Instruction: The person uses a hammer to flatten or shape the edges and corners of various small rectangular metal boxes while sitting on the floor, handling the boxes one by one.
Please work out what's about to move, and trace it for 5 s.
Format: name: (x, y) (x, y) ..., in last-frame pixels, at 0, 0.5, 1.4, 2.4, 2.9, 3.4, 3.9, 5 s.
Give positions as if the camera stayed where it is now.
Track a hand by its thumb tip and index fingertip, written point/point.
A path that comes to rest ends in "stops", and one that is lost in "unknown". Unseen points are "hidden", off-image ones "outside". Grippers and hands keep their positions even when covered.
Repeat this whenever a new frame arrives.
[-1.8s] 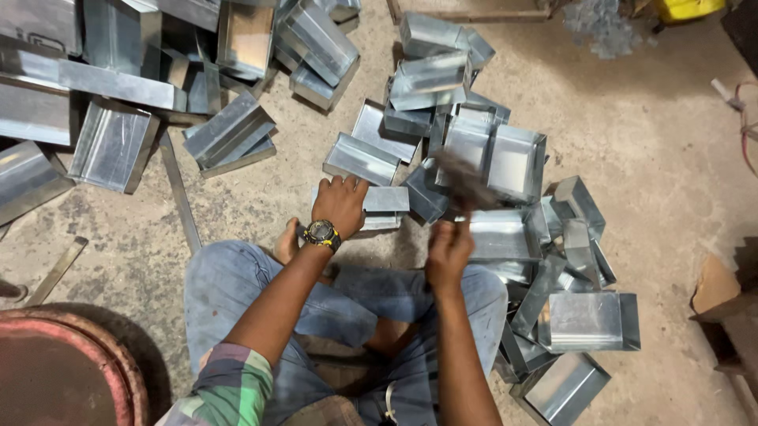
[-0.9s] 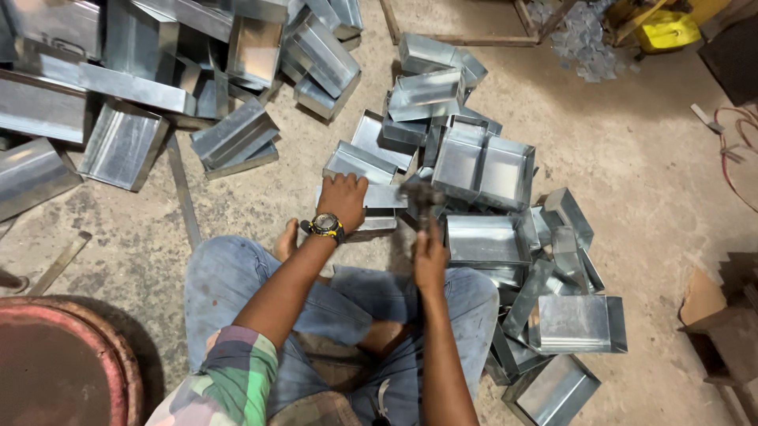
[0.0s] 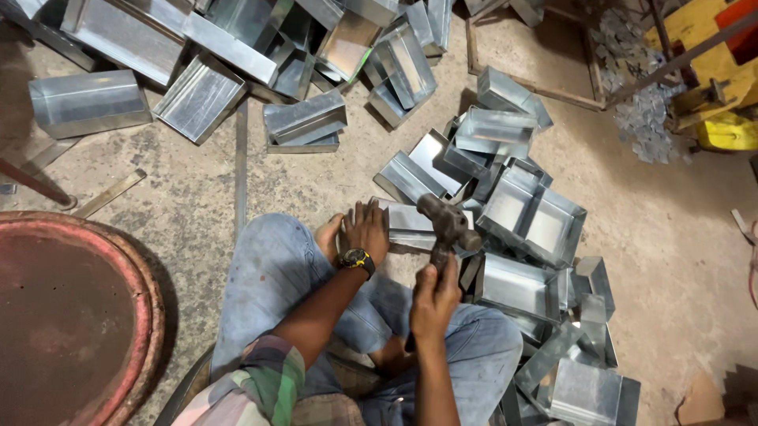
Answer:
ball-peen hammer: (443, 243) (447, 223) (505, 238) (493, 232) (462, 207) (467, 214) (466, 223) (524, 243)
rectangular sheet-metal box: (417, 222) (414, 227) (415, 216) (440, 229) (431, 231) (429, 230) (428, 228) (433, 232)
left hand: (385, 223)/(377, 205) (383, 221)/(376, 211) (409, 200)/(412, 194) (400, 230)/(406, 206) (392, 236)/(392, 214) (389, 230)/(389, 212) (387, 226)/(387, 209) (393, 236)/(388, 209)
right hand: (428, 270)/(437, 255) (433, 247)/(455, 220) (493, 273)/(516, 248) (482, 262)/(505, 235) (450, 225)/(462, 211) (453, 239)/(469, 213) (455, 254)/(474, 227) (527, 238)/(509, 219)

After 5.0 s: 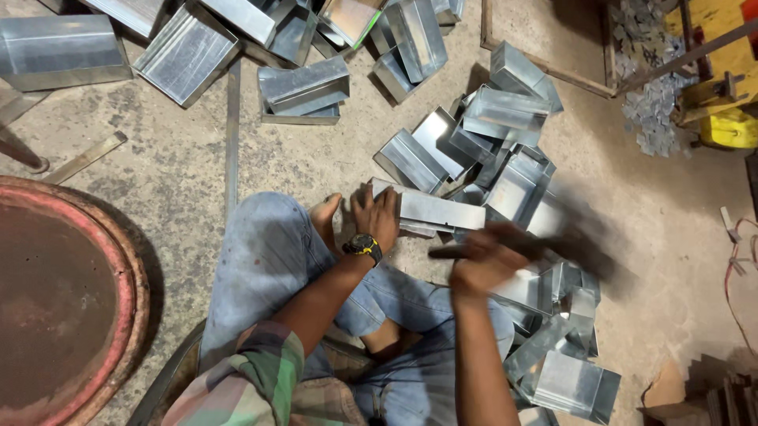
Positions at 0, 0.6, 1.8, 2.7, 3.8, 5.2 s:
ball-peen hammer: (545, 246) (428, 218) (484, 259) (532, 264) (543, 252) (469, 238)
rectangular sheet-metal box: (436, 214) (443, 209) (438, 198) (422, 210) (449, 212) (442, 209)
left hand: (393, 216)/(390, 188) (390, 209)/(390, 188) (390, 192)/(385, 182) (419, 213)/(423, 195) (419, 222)/(415, 194) (412, 216)/(413, 200)
right hand: (548, 240)/(533, 220) (427, 248)/(440, 220) (468, 277)/(493, 263) (516, 286)/(539, 270) (527, 282)/(556, 257) (473, 273)/(492, 247)

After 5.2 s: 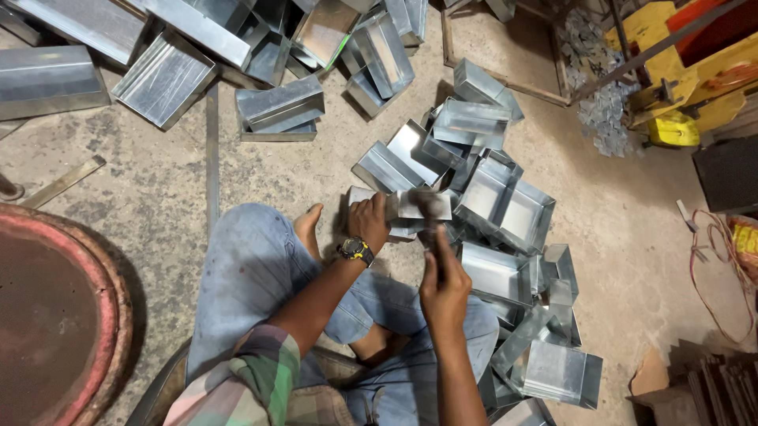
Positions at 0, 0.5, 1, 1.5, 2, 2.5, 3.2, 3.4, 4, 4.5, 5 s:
ball-peen hammer: (431, 222) (478, 238) (475, 262) (624, 239) (488, 200) (429, 216) (428, 222) (507, 190) (455, 216) (395, 219) (660, 264)
rectangular sheet-metal box: (412, 207) (394, 207) (393, 206) (411, 214) (417, 212) (422, 214) (420, 214) (420, 214) (415, 213) (417, 217) (407, 220)
left hand: (384, 216)/(384, 201) (388, 210)/(393, 195) (352, 213)/(335, 184) (367, 219)/(363, 197) (369, 216)/(366, 193) (370, 219)/(367, 197) (369, 217)/(368, 194) (370, 217)/(371, 198) (367, 216)/(366, 195) (367, 215)/(362, 196) (364, 213)/(358, 193)
right hand: (438, 256)/(452, 228) (468, 265)/(490, 243) (461, 281)/(478, 268) (553, 263)/(582, 247) (482, 239)/(491, 227) (442, 230)/(453, 216) (444, 225)/(451, 228) (524, 238)/(523, 240) (457, 242)/(462, 245) (406, 244)/(412, 244) (592, 269)/(588, 244)

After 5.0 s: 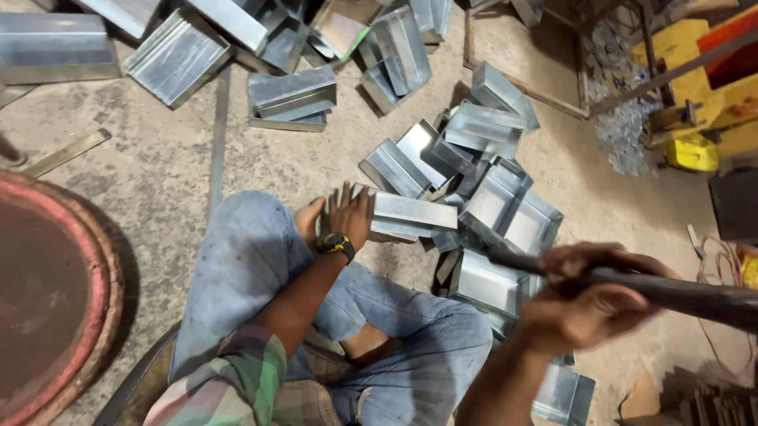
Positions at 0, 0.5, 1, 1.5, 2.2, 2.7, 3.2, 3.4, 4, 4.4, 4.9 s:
ball-peen hammer: (675, 293) (511, 214) (446, 207) (682, 292) (470, 231) (471, 245) (487, 254) (487, 248) (523, 263) (461, 240) (501, 256)
rectangular sheet-metal box: (412, 218) (411, 215) (408, 204) (420, 205) (422, 201) (423, 201) (375, 220) (378, 219) (402, 201) stops
left hand: (369, 207)/(365, 186) (367, 202)/(365, 181) (366, 192)/(365, 173) (413, 192)/(415, 185) (413, 187)/(416, 182) (400, 193)/(411, 170) (358, 202)/(353, 206) (355, 205)/(351, 208) (366, 194)/(381, 174) (363, 194)/(377, 172) (366, 215)/(370, 158)
right hand: (602, 291)/(600, 264) (486, 251)/(483, 245) (440, 246)/(435, 242) (589, 300)/(592, 273) (467, 268)/(482, 246) (459, 283)/(473, 263) (469, 287)/(488, 269) (463, 274)/(486, 257) (497, 303)/(519, 280) (455, 276)/(471, 253) (487, 293)/(499, 272)

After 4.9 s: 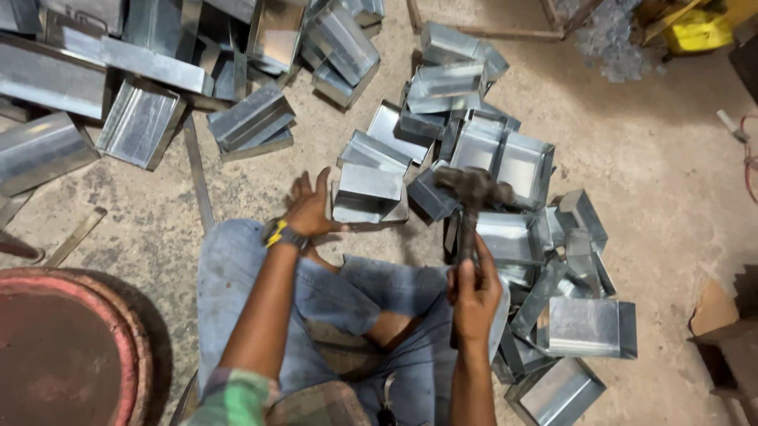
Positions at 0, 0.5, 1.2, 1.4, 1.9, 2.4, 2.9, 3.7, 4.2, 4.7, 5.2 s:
ball-peen hammer: (469, 219) (493, 224) (480, 246) (386, 224) (383, 209) (371, 212) (382, 214) (432, 236) (472, 239) (444, 237) (439, 242)
rectangular sheet-metal box: (367, 193) (379, 191) (391, 205) (391, 206) (390, 206) (398, 212) (389, 205) (381, 206) (376, 204) (367, 201) (367, 201)
left hand: (342, 219)/(327, 165) (380, 182)/(383, 174) (348, 211)/(341, 202) (348, 213)/(341, 200) (347, 214)/(342, 201) (350, 216)/(344, 202) (348, 215)/(342, 201) (341, 214)/(335, 193) (350, 169)/(342, 169) (315, 208)/(308, 208) (346, 235)/(339, 250)
right hand: (464, 259)/(474, 234) (478, 269)/(494, 238) (438, 277)/(466, 253) (397, 258)/(411, 233) (393, 252)/(404, 221) (390, 238)/(392, 209) (390, 259)/(393, 230) (427, 270)/(445, 249) (454, 267)/(465, 256) (434, 266)/(443, 253) (427, 266)/(438, 255)

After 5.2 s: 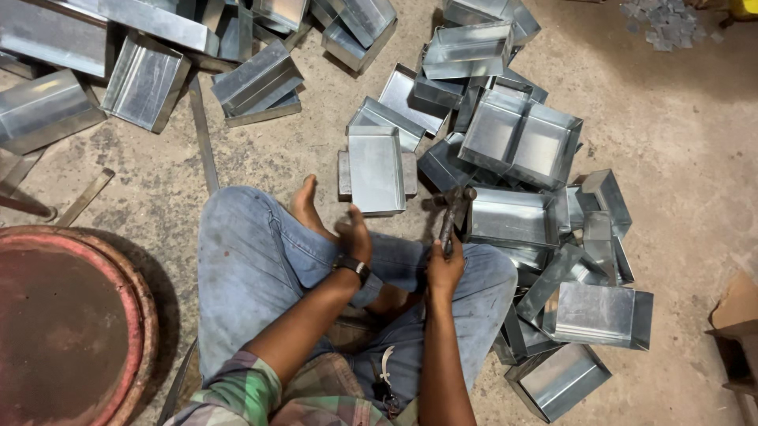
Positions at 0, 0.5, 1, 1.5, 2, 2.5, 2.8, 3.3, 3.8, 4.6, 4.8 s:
ball-peen hammer: (450, 218) (447, 218) (498, 279) (417, 222) (386, 211) (388, 213) (452, 214) (432, 185) (392, 197) (503, 203) (493, 213)
rectangular sheet-metal box: (375, 169) (378, 155) (367, 149) (363, 151) (361, 147) (366, 149) (385, 147) (406, 178) (395, 181) (404, 19) hidden
left hand: (356, 206)/(349, 221) (384, 195)/(387, 204) (374, 190)/(376, 198) (370, 192)/(373, 198) (371, 187)/(370, 198) (373, 195)/(375, 204) (354, 183)/(349, 186) (359, 191)/(356, 183) (359, 195)/(348, 185) (368, 63)/(385, 91) outside
right hand: (436, 241)/(449, 231) (434, 241)/(448, 229) (446, 276)/(467, 262) (402, 251)/(419, 226) (390, 247)/(401, 221) (392, 250)/(405, 226) (433, 253)/(454, 233) (415, 226)/(437, 198) (402, 234)/(412, 211) (482, 227)/(498, 219) (477, 230)/(493, 222)

